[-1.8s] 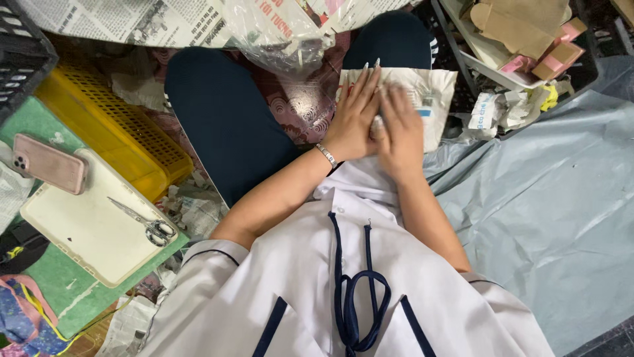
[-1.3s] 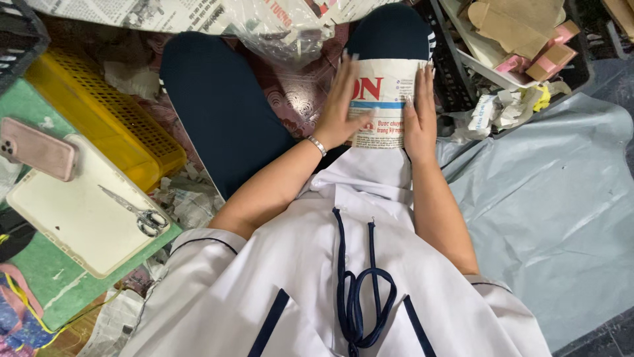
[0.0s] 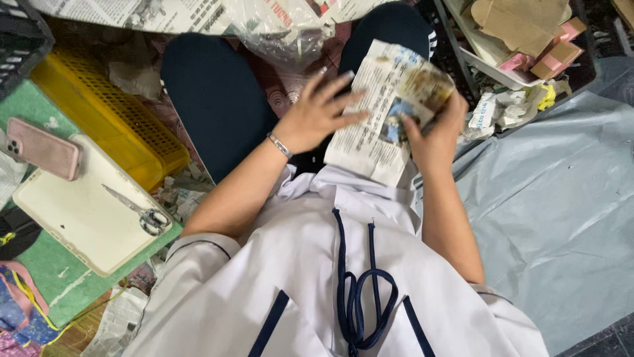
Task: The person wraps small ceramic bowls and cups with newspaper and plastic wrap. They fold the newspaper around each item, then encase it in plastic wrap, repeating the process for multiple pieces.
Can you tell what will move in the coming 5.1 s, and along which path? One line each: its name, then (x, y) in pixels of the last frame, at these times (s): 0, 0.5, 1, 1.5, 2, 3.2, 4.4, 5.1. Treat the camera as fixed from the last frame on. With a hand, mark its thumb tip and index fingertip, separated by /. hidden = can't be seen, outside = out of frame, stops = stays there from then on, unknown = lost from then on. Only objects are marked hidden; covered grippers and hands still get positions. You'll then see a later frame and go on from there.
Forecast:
folded newspaper piece with red lettering and blue stripe: (388, 109) (390, 109) (381, 105) (383, 108) outside outside outside hidden
left hand: (335, 112)/(374, 108) (351, 129)/(357, 126) (359, 104)/(355, 99) (368, 126)/(361, 45) outside outside outside outside
right hand: (407, 117)/(440, 95) (412, 146)/(406, 134) (408, 111)/(420, 111) (411, 103)/(422, 86) outside outside outside outside

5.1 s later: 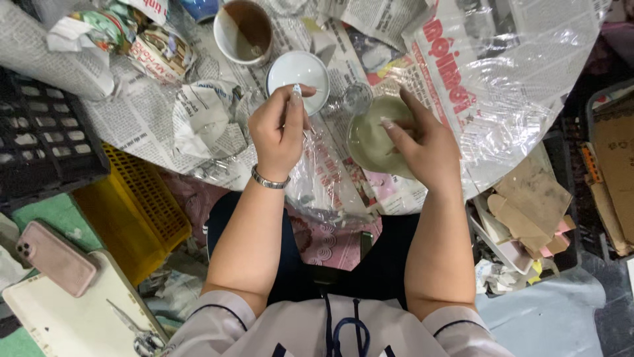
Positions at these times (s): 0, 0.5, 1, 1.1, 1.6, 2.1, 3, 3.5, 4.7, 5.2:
crumpled newspaper sheet with blue headlines: hidden hidden hidden hidden hidden outside (352, 115) (344, 113) (345, 119) (341, 121)
left hand: (296, 93)/(309, 93) (329, 102)/(328, 103) (334, 103)/(332, 96) (333, 98)/(330, 91) (308, 74)/(310, 71) (291, 71)/(294, 66) (358, 132)/(343, 91) (341, 114)/(335, 84) (347, 115)/(344, 91) (344, 110)/(342, 90)
right hand: (390, 128)/(405, 93) (385, 120)/(393, 101) (377, 124)/(378, 108) (371, 121)/(373, 108) unknown

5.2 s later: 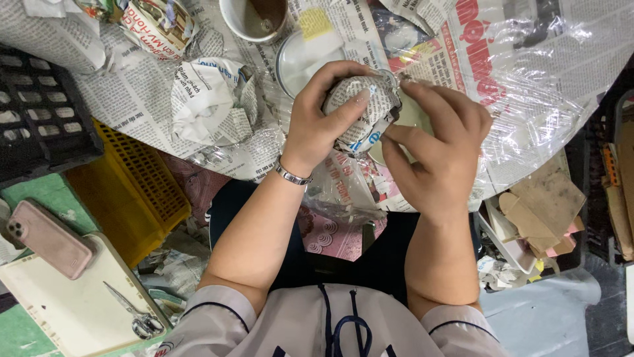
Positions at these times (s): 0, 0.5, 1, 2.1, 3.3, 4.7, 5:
crumpled newspaper sheet with blue headlines: (362, 109) (357, 109) (361, 115) (405, 101) (400, 113) (426, 106) (426, 83)
left hand: (366, 96)/(364, 72) (342, 81)/(357, 67) (346, 85)/(369, 63) (376, 161)/(371, 63) (356, 155)/(371, 72) (339, 113)/(375, 69) (338, 82)/(364, 70)
right hand: (384, 139)/(389, 133) (392, 138)/(397, 124) (402, 137)/(413, 125) (426, 129)/(445, 118) (405, 128)/(429, 81) (439, 145)/(454, 116) (471, 125)/(481, 99)

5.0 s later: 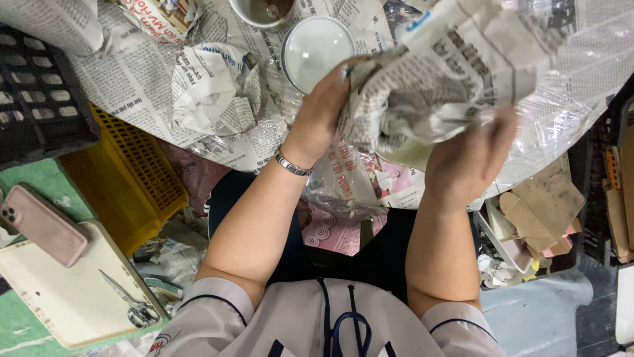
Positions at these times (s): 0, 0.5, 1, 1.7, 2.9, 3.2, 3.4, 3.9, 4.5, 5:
crumpled newspaper sheet with blue headlines: (436, 79) (420, 61) (419, 72) (452, 90) (376, 72) (324, 41) (319, 47) (453, 53) (372, 131) (359, 115)
left hand: (345, 76)/(372, 64) (344, 85)/(355, 49) (318, 64)/(358, 51) (337, 68)/(369, 64) (378, 162)/(384, 95) (341, 122)/(350, 82) (327, 125)/(344, 114) (353, 106)/(360, 107) (377, 179)/(381, 135) (370, 159)/(362, 121)
right hand: (481, 124)/(492, 98) (402, 118)/(405, 91) (411, 131)/(416, 116) (456, 145)/(562, 106) (440, 115)/(460, 68) (384, 114)/(405, 113) (404, 117)/(431, 110) (491, 97)/(524, 108) (414, 160)/(438, 166) (402, 143)/(406, 131)

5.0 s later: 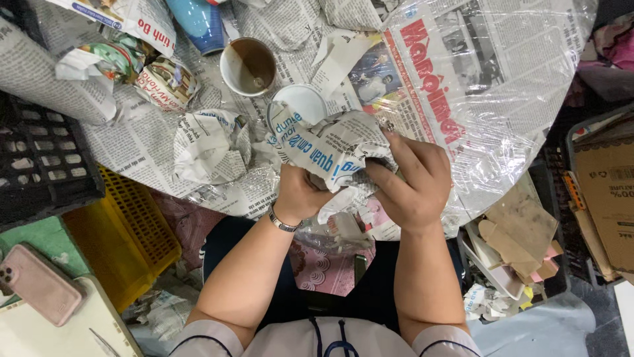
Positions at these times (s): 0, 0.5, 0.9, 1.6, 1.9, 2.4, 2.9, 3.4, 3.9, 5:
crumpled newspaper sheet with blue headlines: (335, 154) (331, 146) (334, 147) (376, 168) (376, 143) (339, 186) (339, 186) (339, 186) (339, 186) (348, 174)
white ceramic cup with blue floral pattern: hidden hidden (321, 147) (309, 140) (297, 154) (351, 152) (356, 145) (354, 144) (353, 144) (435, 92)
left hand: (349, 189)/(339, 159) (336, 171)/(316, 135) (332, 165)/(320, 126) (275, 140)/(299, 117) (255, 151)/(287, 127) (321, 155)/(335, 122) (341, 152)/(336, 115) (344, 151)/(336, 114) (342, 150)/(335, 114) (369, 171)/(367, 136)
right hand: (371, 172)/(372, 162) (375, 162)/(373, 158) (380, 165)/(377, 157) (411, 179)/(420, 164) (397, 176)/(418, 171) (369, 173)/(376, 117) (375, 155)/(378, 119) (375, 154)/(379, 119) (373, 153)/(377, 118) (449, 105)/(439, 101)

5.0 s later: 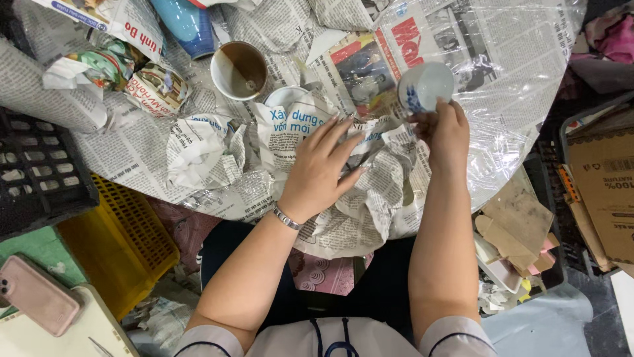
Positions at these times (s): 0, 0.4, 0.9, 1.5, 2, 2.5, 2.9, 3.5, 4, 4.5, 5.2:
crumpled newspaper sheet with blue headlines: (342, 174) (344, 178) (346, 170) (344, 201) (364, 296) (373, 307) (370, 318) (400, 326) (394, 323) (392, 324) (414, 285)
white ceramic cup with blue floral pattern: (426, 89) (425, 73) (430, 65) (423, 106) hidden hidden hidden hidden hidden hidden hidden
left hand: (363, 169)/(360, 135) (364, 168)/(361, 130) (353, 155)/(349, 115) (369, 198)/(362, 167) (404, 344)/(430, 325) outside/(412, 333) outside/(397, 353) (403, 351)/(421, 331) (342, 286)/(380, 288) outside (370, 274)/(357, 248)
right hand: (441, 101)/(431, 98) (431, 89)/(424, 85) (425, 91)/(446, 81) (352, 259)/(461, 230) (406, 340)/(417, 324) outside outside (474, 331)/(478, 329) (448, 297)/(452, 292) (438, 292)/(444, 290) (459, 287)/(465, 286)

